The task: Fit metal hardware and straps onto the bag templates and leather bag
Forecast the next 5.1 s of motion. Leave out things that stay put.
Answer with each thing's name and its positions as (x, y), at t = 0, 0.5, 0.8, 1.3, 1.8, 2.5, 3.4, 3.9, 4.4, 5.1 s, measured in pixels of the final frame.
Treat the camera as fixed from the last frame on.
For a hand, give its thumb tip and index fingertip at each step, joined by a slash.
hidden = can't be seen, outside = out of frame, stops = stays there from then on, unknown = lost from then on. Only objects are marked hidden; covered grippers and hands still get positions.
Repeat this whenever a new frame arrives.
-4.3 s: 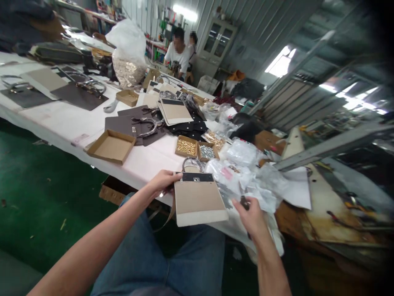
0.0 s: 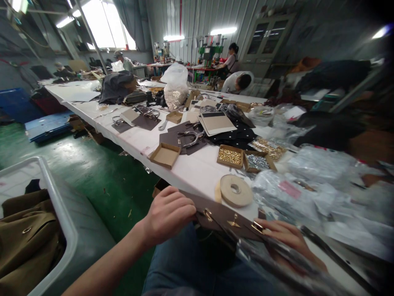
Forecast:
beige and brown bag panel with handle: (227, 224) (226, 213) (225, 202) (235, 210) (246, 208) (218, 208) (227, 196) (223, 211) stops
left hand: (196, 217)/(198, 215) (203, 185)/(194, 188) (218, 174)/(218, 168) (256, 192)/(240, 192) (262, 198)/(250, 197) (231, 187)/(222, 183) (234, 191)/(226, 185) (232, 192)/(225, 187) unknown
right hand: (266, 241)/(262, 230) (253, 197)/(247, 192) (245, 188)/(242, 189) (259, 191)/(250, 190) (253, 191)/(248, 188) (312, 235)/(302, 229) (273, 214)/(273, 213) (270, 201)/(264, 197) (246, 193)/(237, 184) (239, 192)/(233, 187)

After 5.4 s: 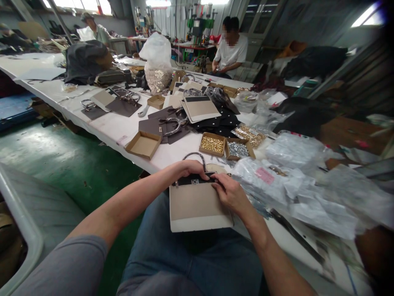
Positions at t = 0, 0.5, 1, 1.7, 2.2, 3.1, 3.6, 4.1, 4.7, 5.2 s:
left hand: (209, 182)/(207, 179) (209, 183)/(206, 178) (211, 185)/(207, 179) (210, 184)/(206, 179) (208, 184)/(204, 177) (214, 189)/(205, 180) (214, 189)/(205, 181) (210, 188)/(203, 181) (210, 186)/(205, 180) unknown
right hand: (215, 183)/(210, 178) (215, 183)/(211, 178) (216, 183)/(217, 172) (213, 178)/(213, 179) (215, 179)/(213, 181) (216, 180)/(212, 177) (215, 187)/(210, 178) (213, 185)/(208, 179) (214, 184)/(209, 179) (214, 185)/(211, 180)

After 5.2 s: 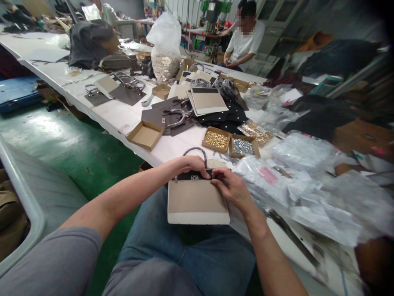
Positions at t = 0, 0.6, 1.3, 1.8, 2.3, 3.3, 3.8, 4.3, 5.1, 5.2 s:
dark flat metal hand tool: (292, 237) (292, 237) (292, 237) (288, 221) (270, 206) (225, 166) (225, 165) (233, 165) (240, 175) (243, 180)
right hand: (214, 180)/(212, 174) (216, 181)/(213, 176) (217, 182)/(215, 173) (277, 219)/(281, 214) unknown

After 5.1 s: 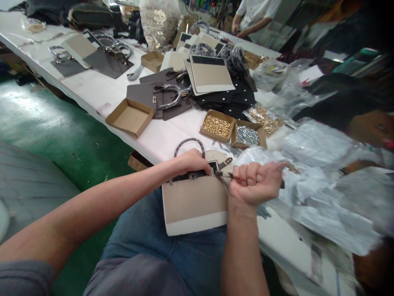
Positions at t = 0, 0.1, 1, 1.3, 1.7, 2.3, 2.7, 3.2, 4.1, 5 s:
dark flat metal hand tool: (251, 179) (254, 186) (244, 191) (243, 180) (232, 163) (233, 152) (220, 149) (224, 156) (246, 170) (230, 170)
right hand: (286, 161)/(259, 181) (300, 175)/(264, 191) (280, 180)/(247, 194) (266, 157)/(242, 182) (239, 133)/(232, 160) (236, 112)/(240, 141) (215, 112)/(223, 137) (222, 121)/(227, 148) (268, 139)/(253, 170) (239, 144)/(233, 170)

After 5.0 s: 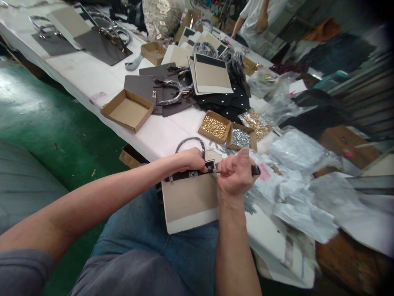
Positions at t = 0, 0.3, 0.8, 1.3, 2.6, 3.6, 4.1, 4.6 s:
beige and brown bag panel with handle: (192, 198) (196, 199) (198, 200) hidden (245, 210) (205, 263) (203, 266) (202, 275)
dark flat metal hand tool: (236, 171) (282, 185) (280, 231) (301, 255) hidden outside stops
left hand: (207, 173)/(203, 169) (210, 173)/(207, 170) (218, 177)/(209, 173) unknown
right hand: (247, 147)/(235, 171) (297, 155)/(282, 180) (262, 217)/(277, 233) (266, 238)/(282, 241) (276, 217)/(265, 202) outside outside unknown

